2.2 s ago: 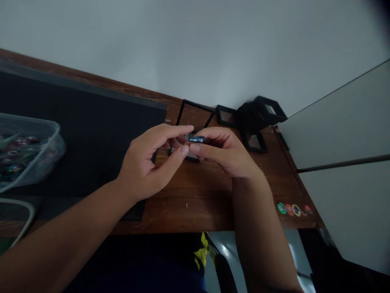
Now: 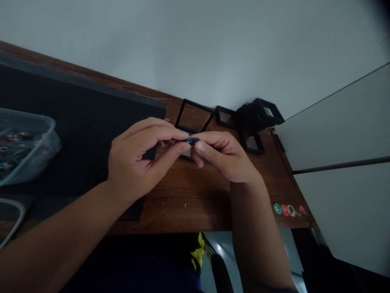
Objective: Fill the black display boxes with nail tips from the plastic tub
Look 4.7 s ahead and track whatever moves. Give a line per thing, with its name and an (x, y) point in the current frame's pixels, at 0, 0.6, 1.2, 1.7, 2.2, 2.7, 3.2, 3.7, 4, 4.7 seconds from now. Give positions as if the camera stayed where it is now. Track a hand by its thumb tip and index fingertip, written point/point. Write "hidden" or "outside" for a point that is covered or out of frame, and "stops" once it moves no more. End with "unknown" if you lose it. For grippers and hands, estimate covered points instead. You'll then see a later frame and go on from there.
dark blue glossy nail tip: (192, 142) (193, 148) (191, 143) (184, 132) (182, 140) (180, 144) (181, 145) (182, 144) (181, 147) (179, 148)
left hand: (188, 145)/(194, 139) (192, 156)/(196, 148) (189, 147)/(196, 144) (182, 137)/(186, 132) (176, 144)/(173, 146) (178, 145)/(173, 150) (178, 148)/(176, 148) (177, 146)/(176, 151) (177, 148)/(179, 150) (175, 150)/(175, 151)
right hand: (192, 147)/(186, 160) (198, 146)/(203, 171) (197, 144)/(187, 146) (214, 118)/(203, 129) (233, 104)/(218, 122) (229, 107)/(212, 126) (190, 145)/(192, 150) (188, 148)/(184, 147) (191, 150)/(180, 144) (184, 149)/(180, 148)

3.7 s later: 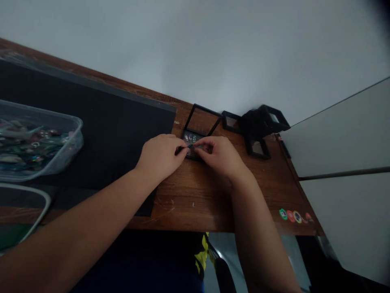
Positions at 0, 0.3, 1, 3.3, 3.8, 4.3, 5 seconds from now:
right hand: (196, 150)/(192, 149) (199, 152)/(188, 146) (193, 151)/(189, 149) (187, 150)/(188, 146) (188, 148)/(189, 144) (190, 145)/(190, 141) (188, 149)/(187, 135)

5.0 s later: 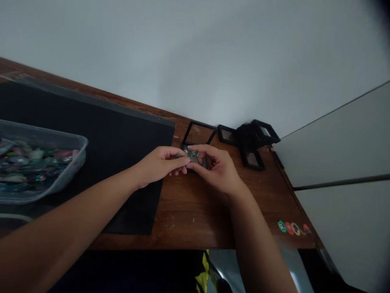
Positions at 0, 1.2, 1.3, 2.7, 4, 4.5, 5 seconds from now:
left hand: (192, 160)/(189, 167) (190, 163)/(185, 174) (190, 162)/(185, 174) (176, 147)/(180, 152) (179, 159)/(180, 161) (179, 160)/(181, 161) (179, 161)/(182, 163)
right hand: (188, 165)/(186, 151) (185, 171)/(184, 156) (187, 167)/(187, 153) (186, 171)/(189, 162) (191, 168)/(196, 161) (190, 168)/(193, 160) (188, 168)/(189, 163)

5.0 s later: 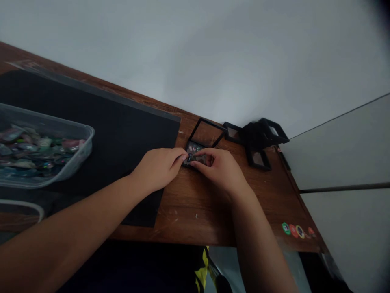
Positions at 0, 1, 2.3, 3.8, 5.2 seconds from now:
left hand: (184, 156)/(186, 159) (184, 156)/(186, 160) (183, 156)/(185, 160) (195, 163)/(202, 159) (194, 156)/(193, 144)
right hand: (193, 164)/(194, 158) (195, 157)/(199, 164) (194, 163)/(199, 162) (192, 163)/(185, 152) (204, 159)/(205, 162)

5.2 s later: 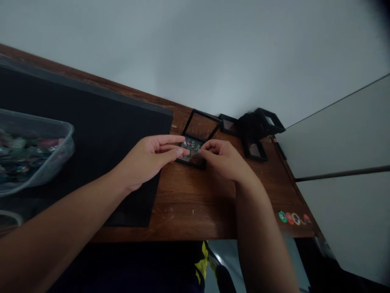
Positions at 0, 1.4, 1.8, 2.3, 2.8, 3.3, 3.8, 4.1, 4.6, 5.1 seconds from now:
left hand: (187, 150)/(186, 138) (185, 150)/(186, 140) (186, 151)/(187, 143) (186, 153)/(188, 144) (185, 155)/(186, 146) (183, 155)/(186, 147) (184, 157)/(186, 149) (184, 157)/(186, 149) (185, 156)/(186, 148) (183, 153)/(184, 144)
right hand: (199, 153)/(200, 157) (201, 157)/(203, 161) (195, 157)/(201, 159) (197, 156)/(198, 157) (203, 156)/(203, 155) (198, 160)/(198, 157) (196, 163)/(192, 163) (198, 160)/(191, 157) (192, 160)/(191, 155) (193, 159)/(195, 155)

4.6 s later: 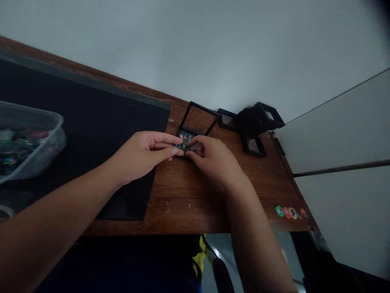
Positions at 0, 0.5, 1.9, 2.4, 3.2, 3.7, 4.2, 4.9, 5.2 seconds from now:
pale translucent nail tip: hidden hidden hidden hidden (176, 136) (177, 137) (176, 135) (169, 127) hidden
left hand: (181, 150)/(183, 142) (179, 146)/(181, 137) (180, 140)/(179, 134) (177, 137)/(174, 131) (172, 132)/(170, 122) (177, 135)/(168, 124) (175, 131)/(163, 126) (169, 125)/(156, 123) (174, 128)/(160, 127)

